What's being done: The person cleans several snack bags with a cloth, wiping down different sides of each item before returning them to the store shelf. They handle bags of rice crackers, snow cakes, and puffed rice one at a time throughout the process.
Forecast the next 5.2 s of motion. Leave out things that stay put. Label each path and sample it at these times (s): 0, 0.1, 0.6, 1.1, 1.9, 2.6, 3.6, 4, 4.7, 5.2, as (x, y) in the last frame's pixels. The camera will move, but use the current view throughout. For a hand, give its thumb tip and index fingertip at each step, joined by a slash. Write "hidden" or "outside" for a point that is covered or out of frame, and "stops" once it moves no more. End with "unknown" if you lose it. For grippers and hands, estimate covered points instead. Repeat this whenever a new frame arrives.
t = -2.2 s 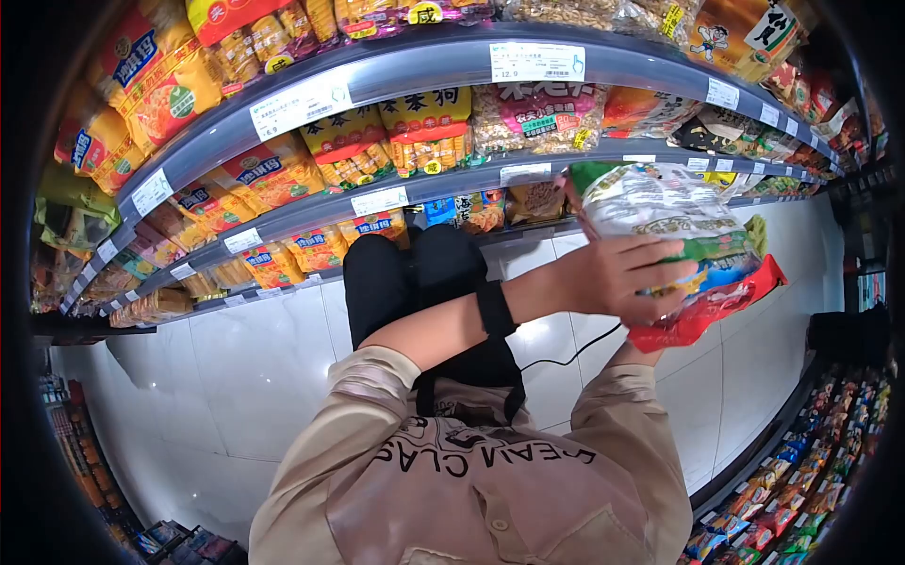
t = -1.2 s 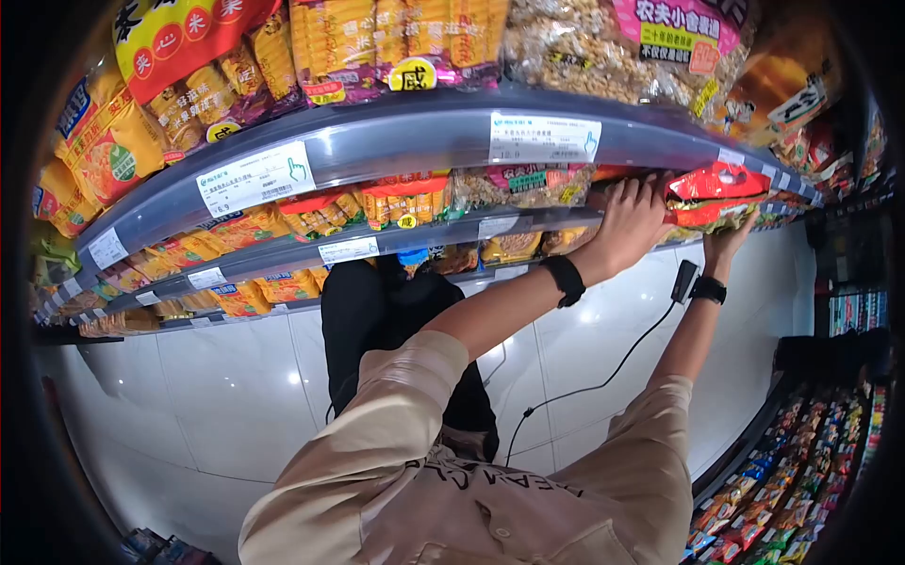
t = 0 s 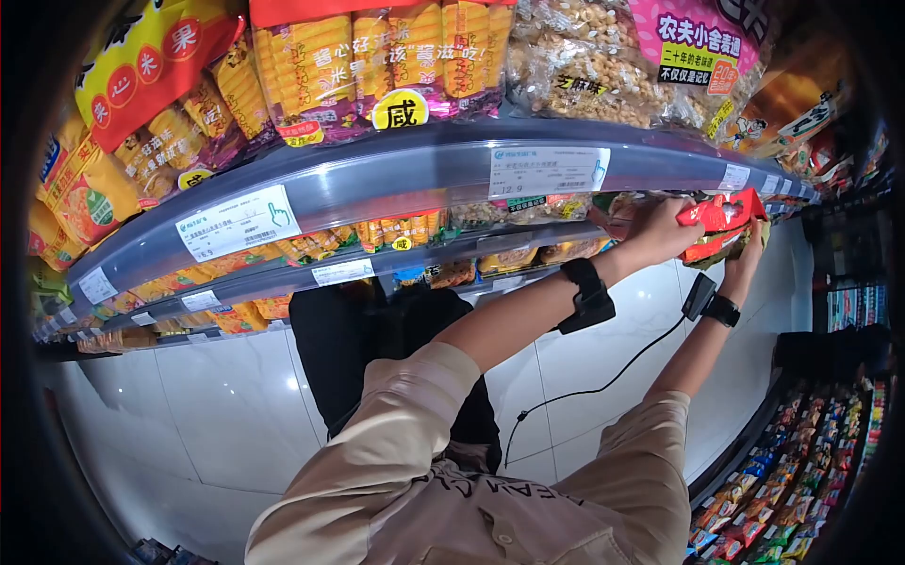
red and white rice cracker bag: (704, 223) (706, 231) (701, 211) (683, 203) (670, 198) stops
green cloth: (737, 246) (742, 251) (757, 207) (748, 200) (712, 214) (567, 263) (502, 300) (534, 252) (567, 319) (551, 277)
left hand: (705, 228)/(694, 210) (703, 237)/(694, 219) (691, 174)/(682, 170) (682, 168)/(673, 163) (643, 218)/(679, 198) (472, 318)/(486, 306) (256, 381)/(268, 367) (219, 429)/(215, 422) (376, 451)/(371, 456) (505, 342)/(497, 333)
right hand: (754, 216)/(749, 209) (753, 224)/(748, 216) (748, 198)/(748, 195) (741, 181)/(728, 179) (702, 205)/(702, 201) (566, 251)/(577, 250) (493, 295)/(502, 276) (530, 254)/(539, 235) (564, 337)/(573, 321) (544, 263)/(555, 233)

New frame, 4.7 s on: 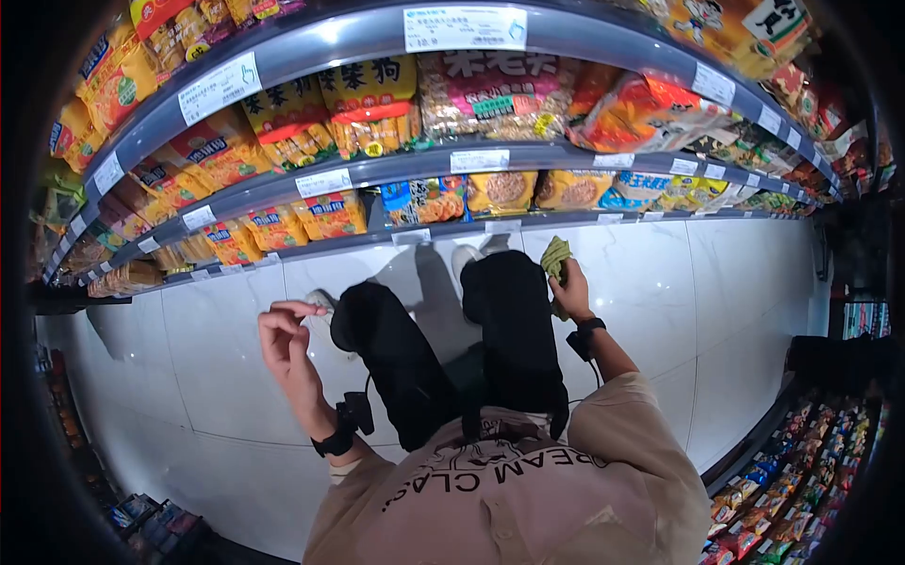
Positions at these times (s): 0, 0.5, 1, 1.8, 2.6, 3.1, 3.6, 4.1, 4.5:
green cloth: (556, 260) (538, 211) (529, 211) (541, 213) (657, 296) (509, 380) (487, 372) (470, 382) (577, 358)
yellow snow cake bag: (502, 191) (502, 191) (500, 191) (503, 195) (661, 254) (498, 297) (502, 291) (518, 288) (524, 294)
left hand: (302, 326)/(295, 329) (463, 240)/(456, 233) (467, 221)/(466, 207) (474, 197)/(468, 192) (559, 337)/(560, 231) (497, 352)/(479, 319) (492, 348)/(468, 307) (496, 352)/(481, 307) (502, 356)/(488, 321)
right hand: (552, 279)/(562, 262) (531, 196)/(543, 166) (516, 184)/(525, 167) (528, 207)/(525, 189) (695, 245)/(696, 220) (497, 363)/(532, 316) (481, 352)/(463, 317) (471, 360)/(443, 326) (606, 305)/(571, 294)

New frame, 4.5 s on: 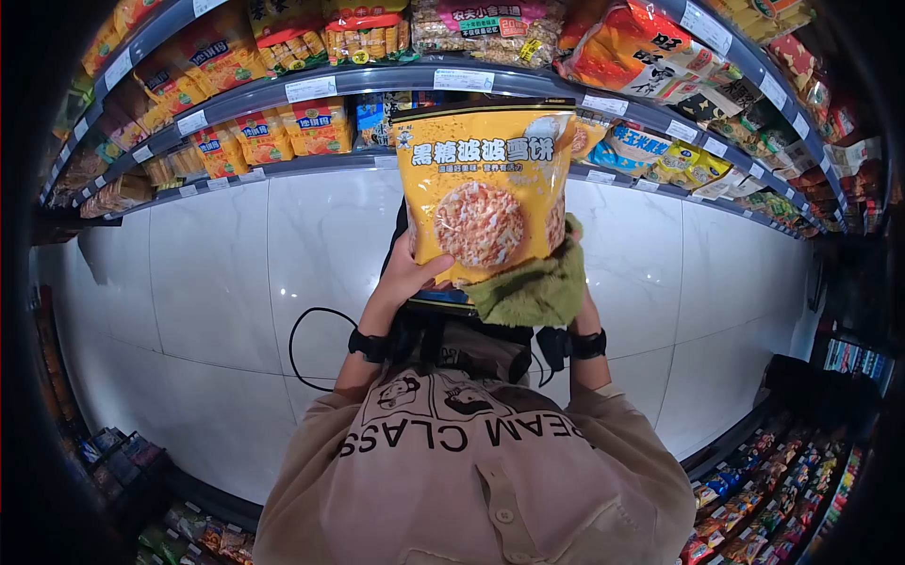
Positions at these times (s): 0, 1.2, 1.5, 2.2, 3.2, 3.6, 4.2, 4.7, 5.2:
green cloth: (537, 287) (561, 318) (559, 323) (516, 334) (478, 293) (511, 262) (497, 284) (523, 253) (562, 231)
yellow snow cake bag: (484, 201) (506, 305) (521, 311) (486, 297) (400, 275) (458, 296) (450, 341) (473, 322) (501, 310)
left hand: (451, 262)/(444, 227) (509, 261)/(520, 274) (530, 265)/(545, 270) (502, 287)/(517, 269) (425, 255)/(452, 258) (456, 212)/(487, 231) (495, 272)/(504, 250) (479, 255)/(482, 260) (499, 223)/(483, 231)
right hand: (574, 230)/(538, 218) (550, 361)/(607, 264) (527, 333)/(577, 269) (490, 305)/(507, 247) (435, 331)/(441, 282) (469, 233)/(473, 157) (475, 317)/(452, 298) (496, 238)/(486, 240) (561, 276)/(528, 211)

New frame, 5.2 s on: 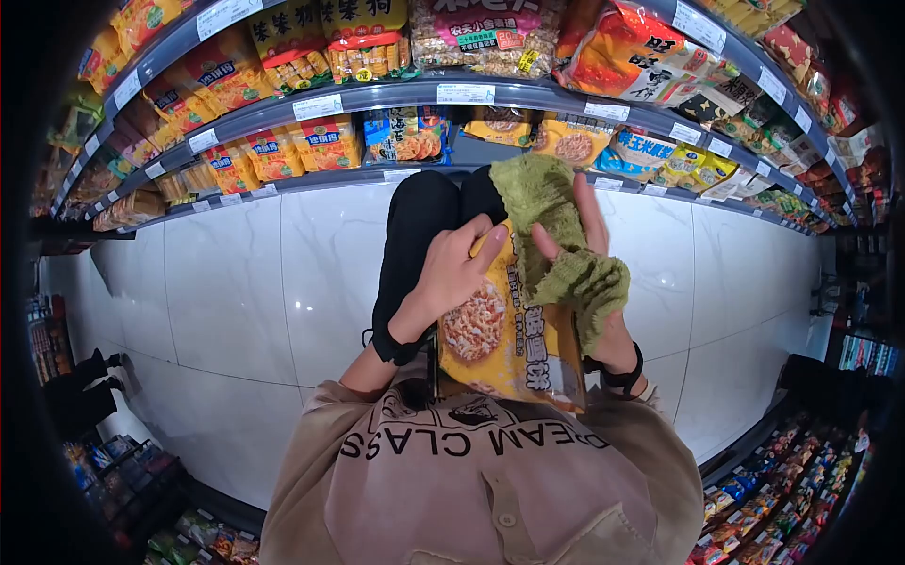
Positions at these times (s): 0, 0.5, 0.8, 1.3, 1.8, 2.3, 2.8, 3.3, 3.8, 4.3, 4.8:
green cloth: (559, 240) (548, 262) (581, 267) (554, 263) (579, 240) (587, 219) (543, 198) (489, 234) (511, 251) (537, 247) (521, 252)
yellow snow cake bag: (506, 319) (476, 266) (514, 270) (476, 248) (480, 227) (500, 223) (462, 224) (425, 207) (417, 204) (440, 214) (439, 222)
left hand: (501, 234)/(487, 243) (506, 224)/(464, 215) (491, 301)/(488, 251) (457, 282)/(454, 237) (461, 270)/(457, 219) (483, 260)/(474, 225) (435, 250)/(430, 228) (400, 231)/(395, 219) (395, 234)/(391, 223) (444, 284)/(421, 240) (432, 275)/(412, 238)
right hand: (556, 285)/(526, 222) (559, 249)/(578, 208) (579, 264)/(575, 259) (549, 271)/(552, 253) (575, 239)/(580, 210) (570, 214)/(582, 194) (521, 209)/(522, 193) (469, 267)/(469, 218) (483, 282)/(489, 241) (512, 265)/(515, 241) (502, 258)/(503, 240)

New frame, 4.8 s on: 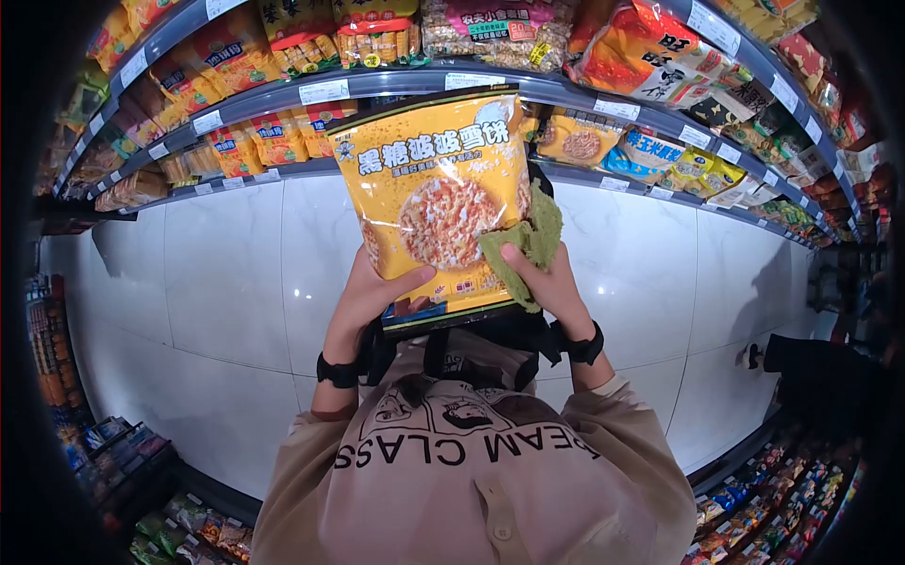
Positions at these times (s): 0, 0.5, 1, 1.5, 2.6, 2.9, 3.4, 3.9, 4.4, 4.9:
green cloth: (523, 244) (520, 238) (548, 197) (543, 145) (623, 148) (613, 150) (610, 159) (619, 171) (667, 182) (563, 259)
yellow snow cake bag: (440, 208) (453, 197) (504, 154) (499, 142) (487, 148) stops
yellow snow cake bag: (580, 140) (580, 140) (580, 140) (580, 140) (569, 137) (574, 140) (576, 144) (593, 143) (635, 212) (532, 299)
left hand: (431, 264)/(412, 225) (427, 222)/(420, 204) (479, 158)/(473, 146) (477, 131)/(468, 125) (556, 133)/(547, 108) (561, 133)/(555, 112) (568, 122)/(565, 117) (558, 143)/(578, 130) (593, 200)/(618, 183) (487, 271)/(487, 249)
right hand: (503, 249)/(505, 232) (492, 256)/(504, 222) (523, 185)/(538, 181) (532, 136)/(536, 137) (620, 140)/(626, 134) (623, 136)/(624, 134) (633, 140)/(624, 139) (663, 159)/(649, 149) (700, 225)/(682, 194) (529, 339)/(542, 289)

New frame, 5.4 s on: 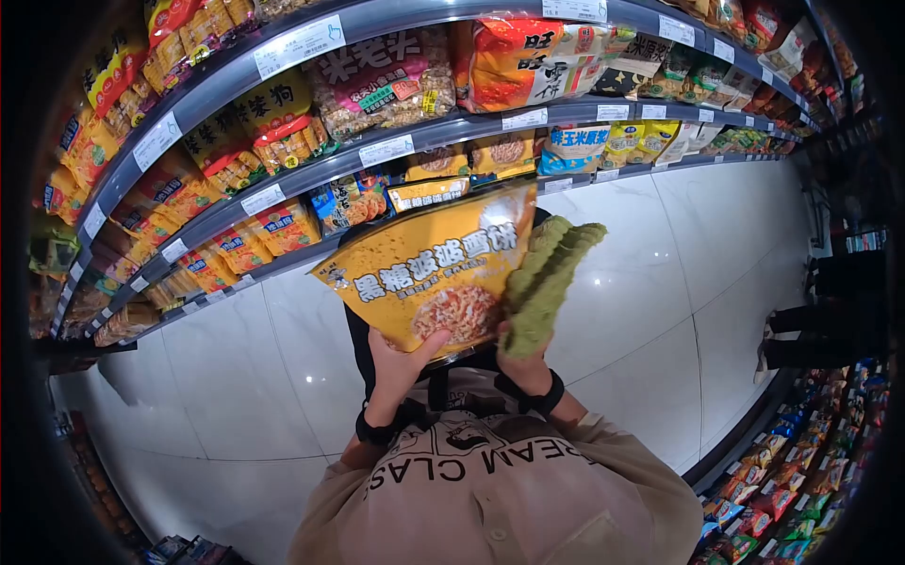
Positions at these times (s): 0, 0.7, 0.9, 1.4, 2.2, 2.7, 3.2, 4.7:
green cloth: (547, 281) (458, 280) (451, 269) (486, 262) (519, 273) (578, 288) (589, 183) (538, 168)
yellow snow cake bag: (428, 195) (428, 195) (428, 195) (428, 195) (428, 195) (428, 195) (428, 195) (432, 175)
yellow snow cake bag: (438, 275) (421, 266) (406, 251) (415, 257) (414, 254) (511, 269) (514, 180) (495, 162)
left hand: (444, 331)/(410, 300) (430, 319)/(399, 298) (430, 310)/(388, 286) (434, 313)/(390, 287) (408, 318)/(371, 285) (462, 297)/(454, 259) (453, 224)/(451, 199) (407, 161)/(402, 155)
right hand: (492, 321)/(508, 292) (431, 327)/(424, 295) (421, 338)/(412, 300) (451, 315)/(457, 276) (496, 288)/(497, 266) (534, 306)/(543, 226) (570, 186)/(569, 155) (514, 162)/(520, 141)

